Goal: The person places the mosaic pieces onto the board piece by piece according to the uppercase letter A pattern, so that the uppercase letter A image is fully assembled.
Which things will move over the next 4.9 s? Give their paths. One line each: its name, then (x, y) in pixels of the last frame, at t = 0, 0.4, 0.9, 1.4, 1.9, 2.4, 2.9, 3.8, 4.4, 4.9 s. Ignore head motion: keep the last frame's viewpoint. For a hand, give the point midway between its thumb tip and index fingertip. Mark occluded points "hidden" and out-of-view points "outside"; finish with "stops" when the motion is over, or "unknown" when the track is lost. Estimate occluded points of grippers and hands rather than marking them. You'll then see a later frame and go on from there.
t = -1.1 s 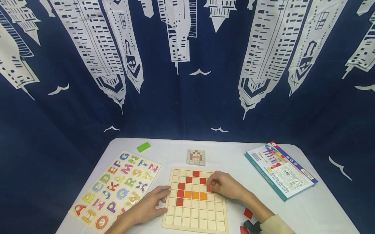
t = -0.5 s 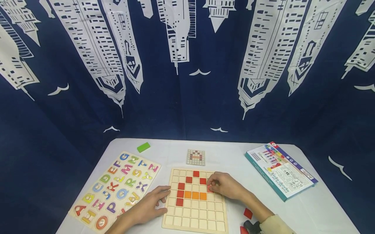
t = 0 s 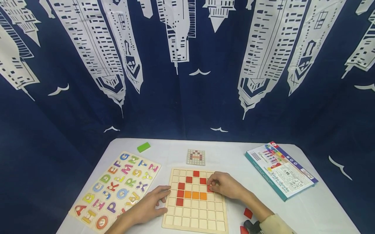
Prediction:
red square mosaic tile: (248, 213) (248, 213) (248, 213) (248, 213) (248, 213) (247, 208) (246, 205) (237, 202) (225, 196) (216, 193)
right hand: (213, 187) (213, 187) (223, 188) (245, 205) (251, 213) (250, 208) (249, 204) (240, 201) (229, 195) (220, 190)

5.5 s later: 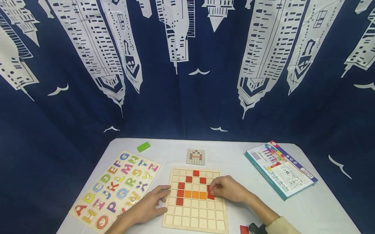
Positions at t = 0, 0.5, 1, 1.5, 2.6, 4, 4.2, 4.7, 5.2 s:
red square mosaic tile: (244, 229) (244, 229) (244, 229) (244, 229) (244, 229) (239, 219) (239, 216) (232, 208) (218, 203)
right hand: (214, 193) (214, 193) (213, 194) (213, 194) (241, 216) (242, 218) (242, 215) (234, 206) (221, 200)

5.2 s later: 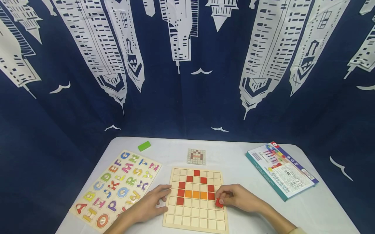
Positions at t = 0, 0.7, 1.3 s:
red square mosaic tile: (219, 203) (211, 203) (212, 205)
right hand: (222, 200) (215, 201) (214, 202)

